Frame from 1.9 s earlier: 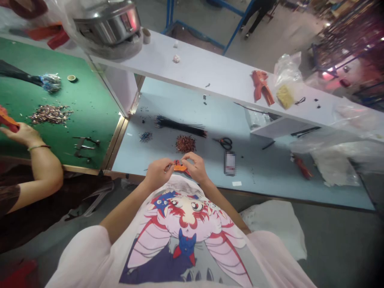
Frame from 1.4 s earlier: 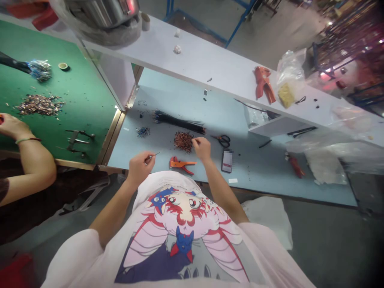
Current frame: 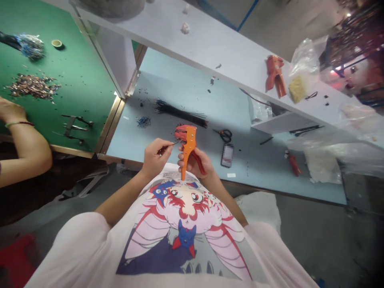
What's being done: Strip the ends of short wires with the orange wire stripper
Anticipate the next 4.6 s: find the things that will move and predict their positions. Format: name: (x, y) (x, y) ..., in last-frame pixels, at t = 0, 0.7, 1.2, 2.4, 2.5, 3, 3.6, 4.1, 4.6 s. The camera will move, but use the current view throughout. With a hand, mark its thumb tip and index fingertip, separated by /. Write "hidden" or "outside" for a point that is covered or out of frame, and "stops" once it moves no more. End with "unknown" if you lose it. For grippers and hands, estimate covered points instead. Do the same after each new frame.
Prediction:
orange wire stripper: (190, 146) (194, 150) (195, 148) (197, 150) (195, 151) (192, 153) (191, 152) (195, 152) (189, 152)
short black wire: (166, 147) (174, 155) (175, 154) (166, 146) (166, 147) (167, 148) (164, 149) (163, 147) (161, 147)
left hand: (171, 147)/(173, 146) (180, 153)/(185, 153) (182, 150)/(185, 151) (171, 144)/(172, 145) (172, 145)/(172, 146) (173, 146)/(174, 148) (169, 147)/(170, 148) (168, 145)/(169, 147) (166, 145)/(167, 146)
right hand: (192, 150)/(181, 150) (195, 158)/(186, 160) (191, 154)/(188, 159) (194, 166)/(189, 160) (193, 167)/(188, 161) (190, 167)/(188, 167) (189, 163)/(190, 166) (194, 165)/(189, 161) (184, 154)/(186, 156)

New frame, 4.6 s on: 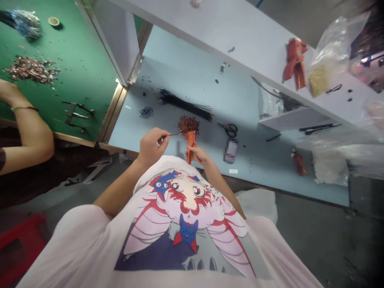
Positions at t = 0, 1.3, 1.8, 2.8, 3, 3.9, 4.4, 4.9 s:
orange wire stripper: (191, 145) (189, 135) (195, 145) (194, 147) (192, 149) (180, 149) stops
short black wire: (163, 138) (155, 135) (167, 139) (165, 142) (163, 142) (161, 140) (167, 143) (139, 133)
left hand: (168, 137)/(169, 138) (160, 134)/(162, 135) (173, 138)/(174, 139) (170, 140)/(172, 142) (168, 141)/(170, 142) (166, 139)/(167, 141) (170, 140)/(172, 142) (148, 132)/(148, 134)
right hand: (187, 147)/(188, 149) (186, 147)/(185, 141) (194, 163)/(188, 156) (188, 161)/(190, 162) (187, 162)/(191, 164) (184, 153)/(186, 148) (185, 142)/(185, 136) (195, 137)/(192, 137)

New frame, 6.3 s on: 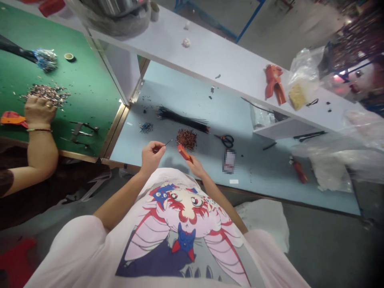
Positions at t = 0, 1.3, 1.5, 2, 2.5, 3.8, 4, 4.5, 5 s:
orange wire stripper: (185, 154) (191, 160) (192, 160) (191, 158) (190, 159) (195, 150) (197, 151) (205, 159) (206, 161)
short black wire: (159, 147) (172, 162) (172, 162) (172, 161) (173, 160) (164, 150) (155, 148) (140, 160) (151, 159)
left hand: (165, 147)/(164, 147) (182, 161)/(184, 161) (183, 161)/(185, 161) (183, 159)/(184, 160) (184, 160)/(183, 160) (171, 150)/(172, 150) (166, 148)/(166, 150) (159, 159)/(161, 159) (170, 160)/(172, 162)
right hand: (186, 160)/(185, 158) (191, 164)/(182, 168) (192, 166)/(185, 170) (191, 161)/(188, 170) (191, 161)/(186, 170) (194, 151)/(189, 156) (191, 156)/(193, 157) (203, 164)/(208, 164) (171, 164)/(168, 161)

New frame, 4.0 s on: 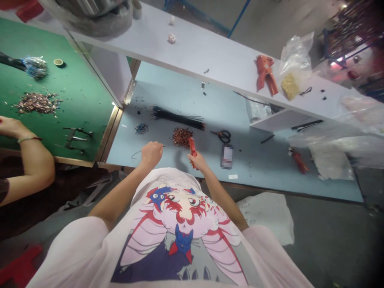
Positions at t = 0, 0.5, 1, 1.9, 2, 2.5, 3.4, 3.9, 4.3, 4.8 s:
orange wire stripper: (193, 149) (202, 156) (203, 158) (203, 158) (203, 158) (203, 157) (189, 156) (185, 163) (187, 162) (186, 160)
short black wire: (150, 149) (137, 161) (147, 159) (155, 162) (162, 161) (156, 158) (157, 152) (158, 156) stops
left hand: (161, 147)/(162, 150) (156, 159)/(158, 159) (167, 160)/(169, 161) (145, 166)/(147, 162) (163, 163)/(164, 156) (163, 153)/(162, 158) (164, 150)/(166, 149) (167, 153)/(169, 151) stops
right hand: (188, 154)/(190, 155) (201, 161)/(206, 161) (168, 163)/(165, 160) (179, 163)/(179, 166) (172, 162)/(171, 164) (202, 170)/(210, 159) (186, 168)/(182, 160) (183, 174)/(180, 170) (183, 175)/(182, 173) (179, 173)/(185, 177)

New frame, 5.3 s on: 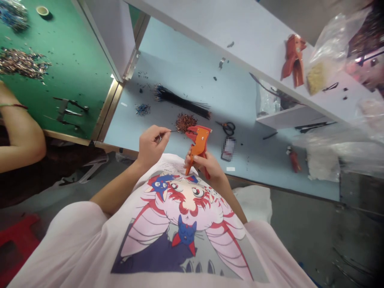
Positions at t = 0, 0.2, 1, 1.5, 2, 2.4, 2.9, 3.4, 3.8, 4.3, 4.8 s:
orange wire stripper: (199, 144) (197, 147) (193, 147) (192, 146) (209, 137) (223, 131) (204, 124) (194, 145) (192, 148) (190, 152) (191, 149)
short black wire: (161, 135) (163, 137) (164, 140) (163, 138) (166, 142) (159, 141) (158, 136) (160, 137) (158, 144) stops
left hand: (169, 133)/(170, 134) (171, 135)/(173, 135) (173, 138)/(176, 138) (170, 137)/(171, 137) (173, 142)/(174, 141) (166, 140)/(167, 141) (164, 136)/(167, 135) (167, 136)/(168, 135) (166, 141)/(167, 140) stops
right hand: (193, 157)/(190, 153) (189, 162)/(187, 157) (184, 160)/(184, 163) (183, 157)/(188, 164) (191, 148)/(194, 145) (201, 137)/(204, 137) (201, 139)/(202, 125) (192, 159)/(186, 151) (192, 167)/(183, 157) (191, 171)/(181, 160) (188, 168)/(182, 162)

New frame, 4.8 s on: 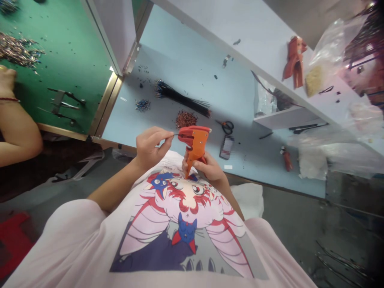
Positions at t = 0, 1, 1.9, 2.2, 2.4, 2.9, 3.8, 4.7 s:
orange wire stripper: (197, 145) (194, 142) (214, 128) (226, 127) (258, 122) (203, 124) (196, 139) (196, 137)
short black wire: (164, 140) (161, 134) (172, 147) (172, 144) (147, 130) (161, 130) (176, 138) (176, 136)
left hand: (172, 137)/(174, 137) (167, 132)/(169, 132) (177, 144)/(180, 146) (174, 142)/(176, 144) (155, 131)/(156, 131) (167, 129)/(166, 130) (186, 138)/(188, 138) (188, 136)/(188, 135)
right hand: (193, 164)/(186, 158) (196, 151)/(187, 152) (192, 139)/(196, 134) (201, 136)/(207, 132) (226, 128)/(235, 126) (195, 135)/(197, 130) (199, 152)/(189, 151) (195, 138)/(193, 151)

